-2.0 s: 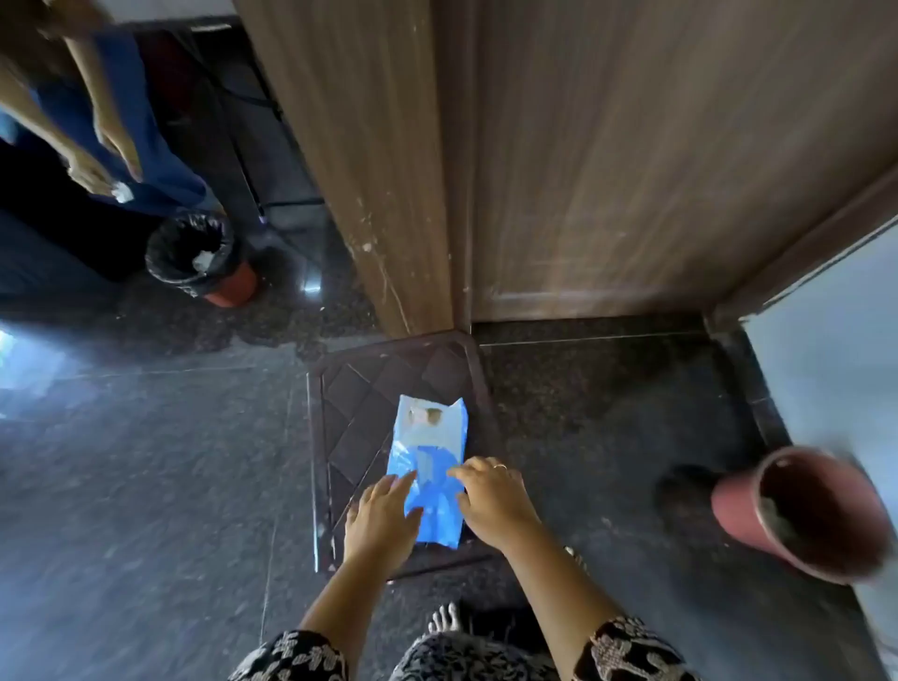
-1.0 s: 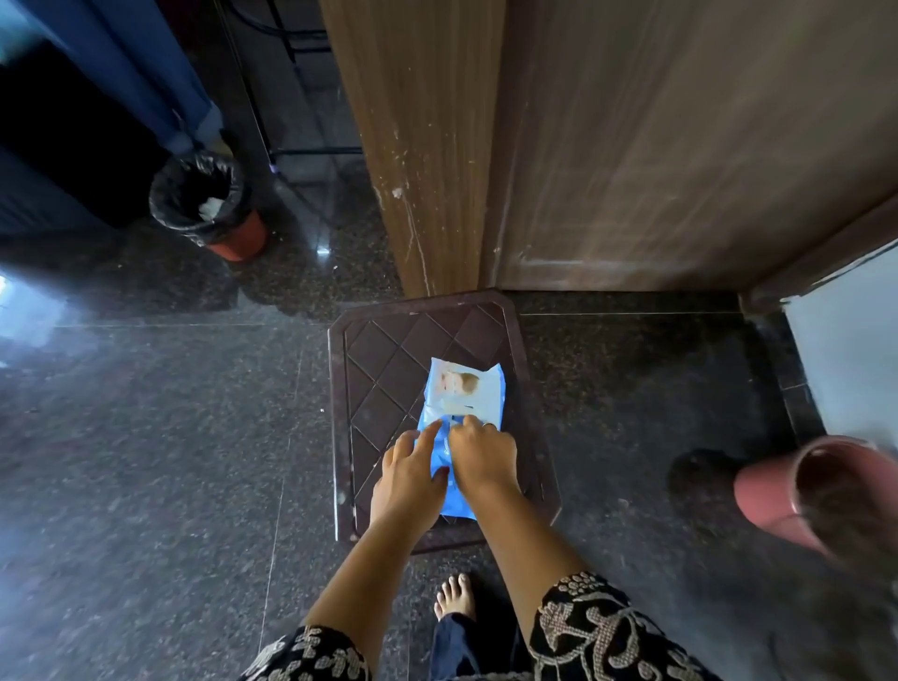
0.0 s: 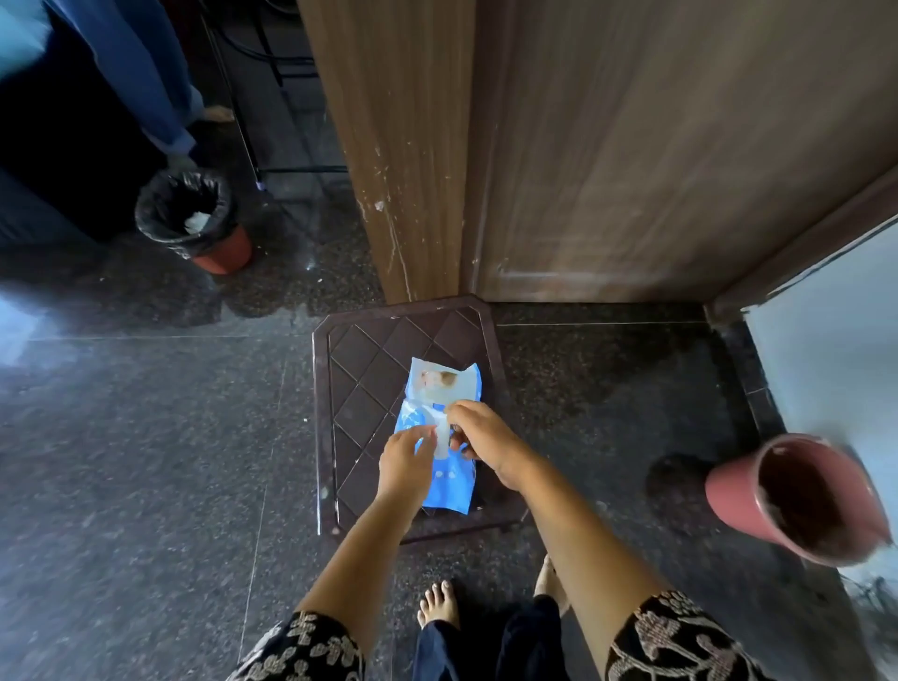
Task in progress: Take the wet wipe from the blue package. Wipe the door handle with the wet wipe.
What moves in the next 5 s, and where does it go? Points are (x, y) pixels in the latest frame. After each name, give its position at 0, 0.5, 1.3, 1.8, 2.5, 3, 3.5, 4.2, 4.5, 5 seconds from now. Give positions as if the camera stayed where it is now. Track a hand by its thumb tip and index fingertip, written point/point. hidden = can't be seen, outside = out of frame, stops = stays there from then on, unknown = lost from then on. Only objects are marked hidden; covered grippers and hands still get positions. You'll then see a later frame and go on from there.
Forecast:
white wet wipe: (441, 431) (442, 468) (610, 377) outside outside outside outside outside outside outside
left hand: (427, 426)/(439, 431) (441, 428)/(445, 437) (558, 345)/(580, 349) outside outside outside outside outside outside outside
right hand: (448, 411)/(447, 427) (454, 458)/(451, 464) (674, 358)/(660, 358) outside outside outside outside outside outside outside

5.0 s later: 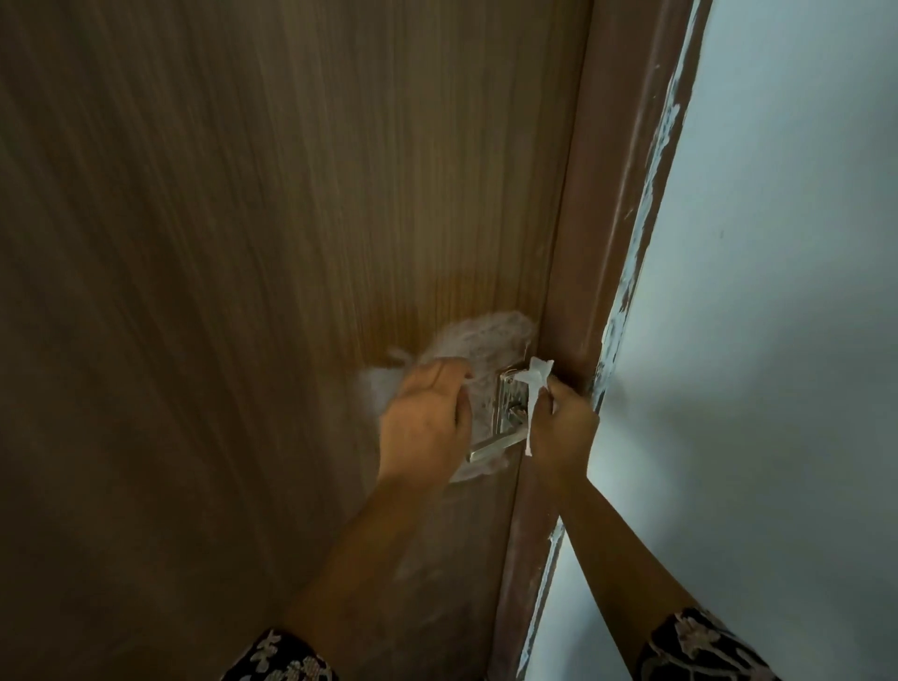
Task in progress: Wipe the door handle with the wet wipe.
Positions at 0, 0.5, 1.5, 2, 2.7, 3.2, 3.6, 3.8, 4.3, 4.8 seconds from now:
white wet wipe: (536, 393) (506, 375) (522, 379) (520, 395) (521, 417) (524, 409) (519, 396) (518, 399) (530, 414) (527, 412)
left hand: (458, 390)/(469, 373) (407, 316)/(411, 297) (410, 316)/(405, 287) (410, 318)/(409, 290) (508, 401)/(492, 369) (506, 398)/(510, 391) (507, 393)/(520, 386) (504, 383)/(517, 381) (513, 408)/(523, 396) (511, 396)/(513, 390)
right hand: (544, 388)/(547, 376) (520, 376)/(508, 358) (527, 384)/(512, 361) (526, 378)/(528, 358) (533, 389)/(548, 395) (518, 416)/(524, 395) (531, 412)/(525, 401) (528, 422)/(520, 402) (552, 400)/(541, 382) (538, 409)/(544, 399)

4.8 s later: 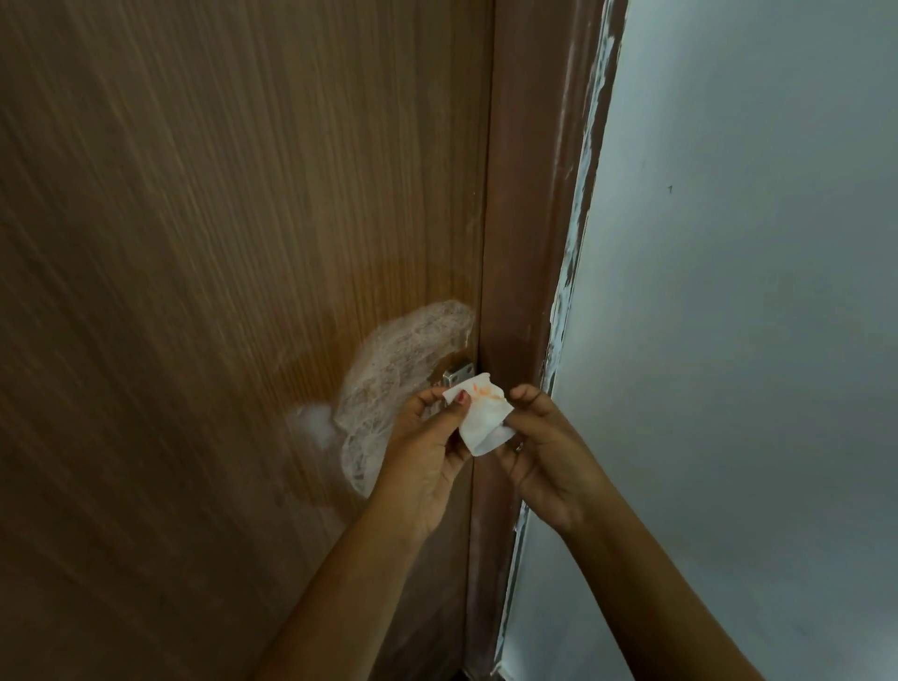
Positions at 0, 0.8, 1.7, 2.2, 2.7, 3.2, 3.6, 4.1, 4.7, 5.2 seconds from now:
white wet wipe: (483, 413) (485, 408) (458, 379) (469, 384) (460, 375) (449, 390) (475, 379) (475, 380) (440, 373) (445, 377)
left hand: (462, 397)/(462, 389) (488, 405)/(451, 374) (341, 342)/(333, 314) (347, 340)/(344, 314) (360, 342)/(347, 293) (358, 345)/(350, 303) stops
right hand: (494, 407)/(500, 395) (482, 412)/(470, 398) (464, 378)/(461, 370) (479, 386)/(470, 378) (474, 384)/(462, 374) (466, 399)/(451, 390) (479, 372)/(471, 364) (484, 376)/(471, 365) (448, 396)/(435, 379) (464, 411)/(444, 388)

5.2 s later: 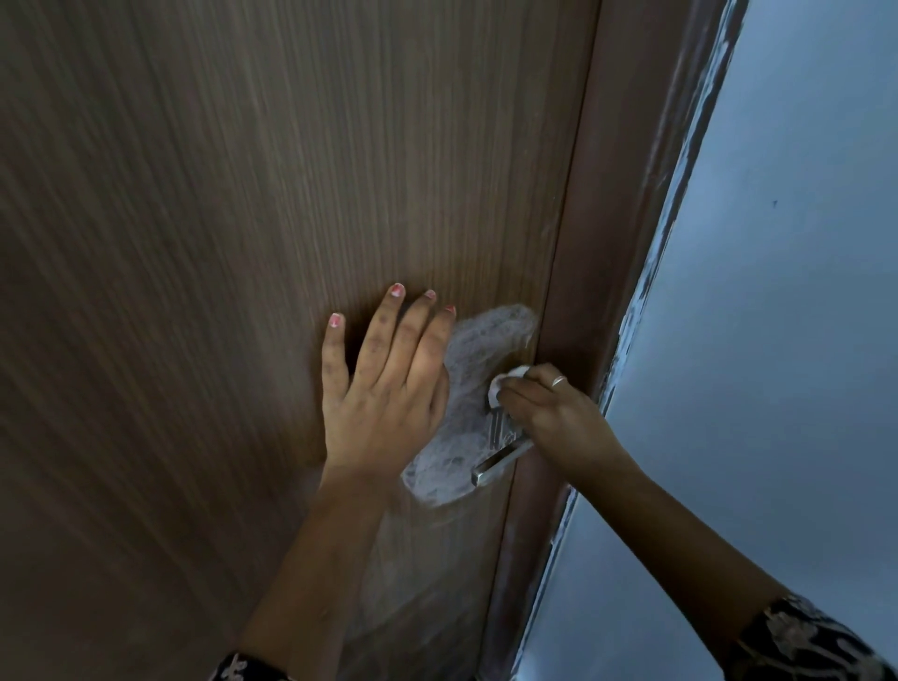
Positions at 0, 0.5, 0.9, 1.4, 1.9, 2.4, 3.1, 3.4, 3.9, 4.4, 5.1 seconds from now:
white wet wipe: (502, 383) (502, 381) (508, 382) (528, 403) (528, 398) (522, 403) (530, 398) (523, 461) (530, 407) hidden hidden
right hand: (518, 419)/(501, 395) (517, 404)/(499, 386) (522, 396)/(506, 383) (539, 405)/(524, 416) (535, 395)/(525, 391) (531, 399)/(520, 398) (532, 396)/(524, 399) (552, 407)/(517, 418) (536, 427)/(535, 402) (515, 442)/(519, 409) (512, 452)/(514, 433)

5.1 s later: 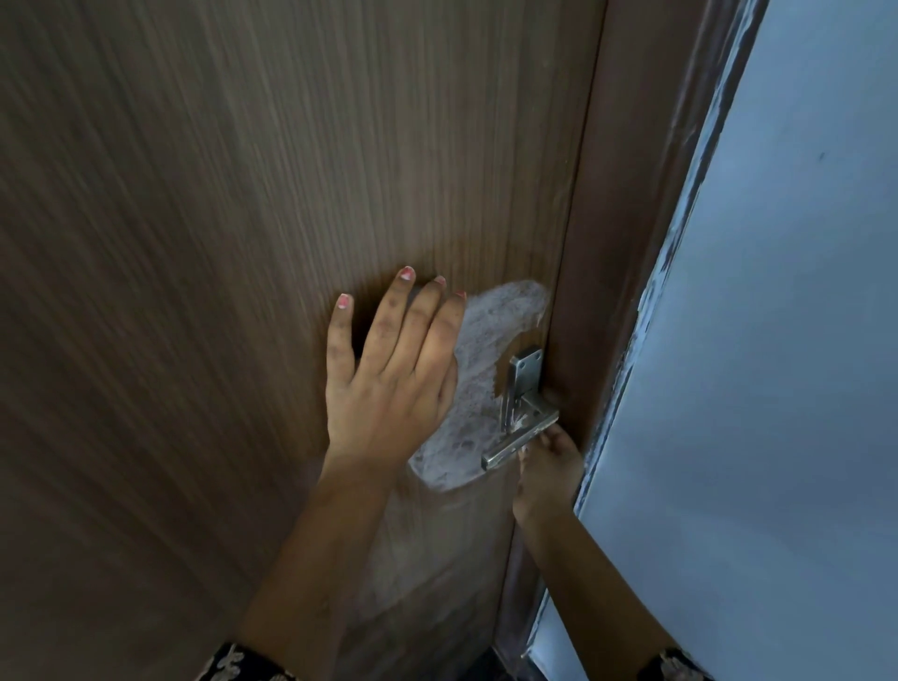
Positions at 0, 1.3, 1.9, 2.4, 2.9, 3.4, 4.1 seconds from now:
white wet wipe: hidden (529, 444) (509, 419) (561, 430) (500, 411) (507, 375) (509, 363)
right hand: (523, 434)/(526, 415) (526, 440)/(524, 425) (516, 435)/(548, 418) (563, 426)/(571, 425) (515, 408)/(508, 410) (517, 378)/(516, 378) (517, 347)/(516, 346)

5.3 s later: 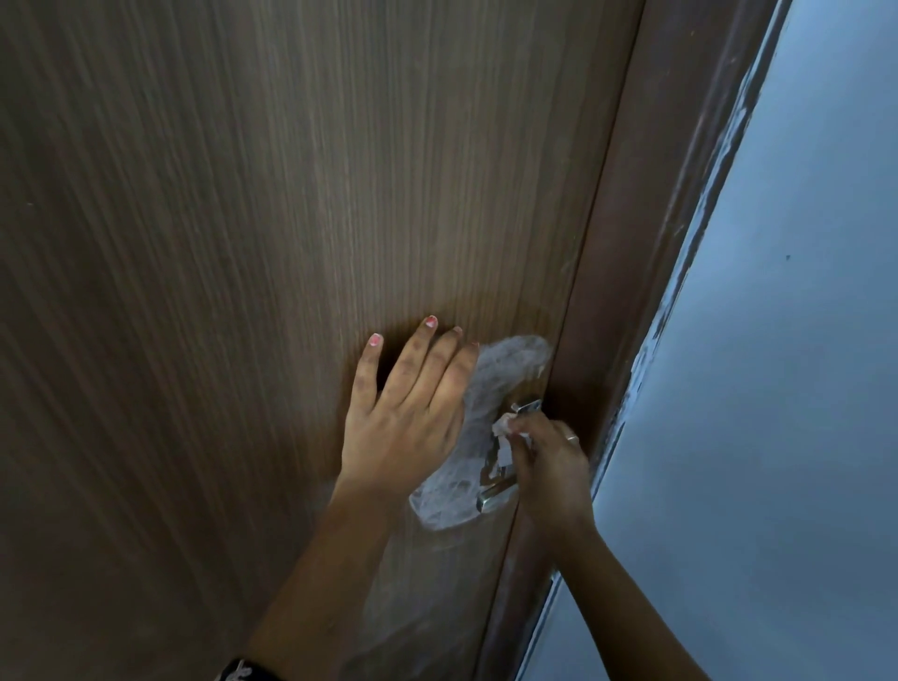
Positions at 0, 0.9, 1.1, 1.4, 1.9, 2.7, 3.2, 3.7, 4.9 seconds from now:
white wet wipe: (505, 431) (529, 417) (541, 436) (563, 465) (529, 453) (552, 454) (506, 484) (487, 492) (495, 523)
right hand: (513, 434)/(508, 426) (547, 413)/(543, 403) (546, 436)/(538, 437) (575, 463)/(564, 464) (543, 448)/(544, 447) (556, 462)/(554, 454) (525, 464)/(491, 465) (516, 471)/(476, 469) (487, 494)/(478, 507)

